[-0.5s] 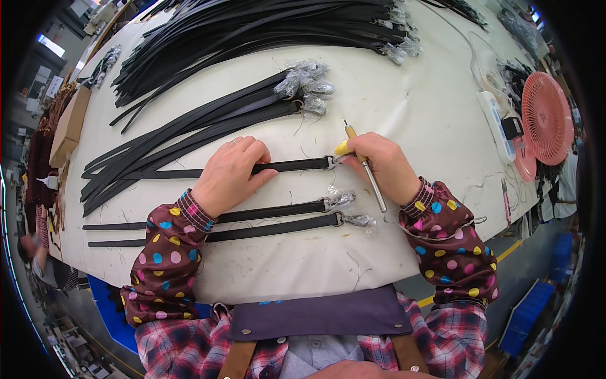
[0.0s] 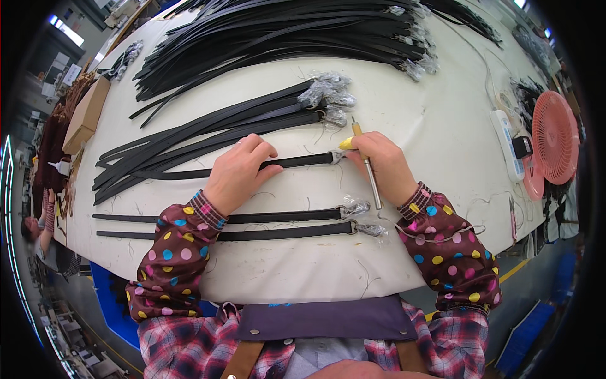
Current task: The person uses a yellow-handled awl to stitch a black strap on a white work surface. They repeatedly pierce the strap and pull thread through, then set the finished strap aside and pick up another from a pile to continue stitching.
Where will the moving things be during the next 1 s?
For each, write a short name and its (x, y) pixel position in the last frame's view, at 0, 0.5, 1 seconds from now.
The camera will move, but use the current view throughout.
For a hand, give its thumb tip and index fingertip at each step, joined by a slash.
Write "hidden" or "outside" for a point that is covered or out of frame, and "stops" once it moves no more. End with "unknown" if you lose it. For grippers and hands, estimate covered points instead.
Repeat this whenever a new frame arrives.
black strap with metal clasp: (266, 164) (244, 157) (244, 157)
left hand: (278, 168)/(272, 155) (265, 137)/(261, 119) (230, 128)/(228, 108)
right hand: (352, 154)/(350, 145) (363, 149)/(361, 140) (363, 151)/(362, 142)

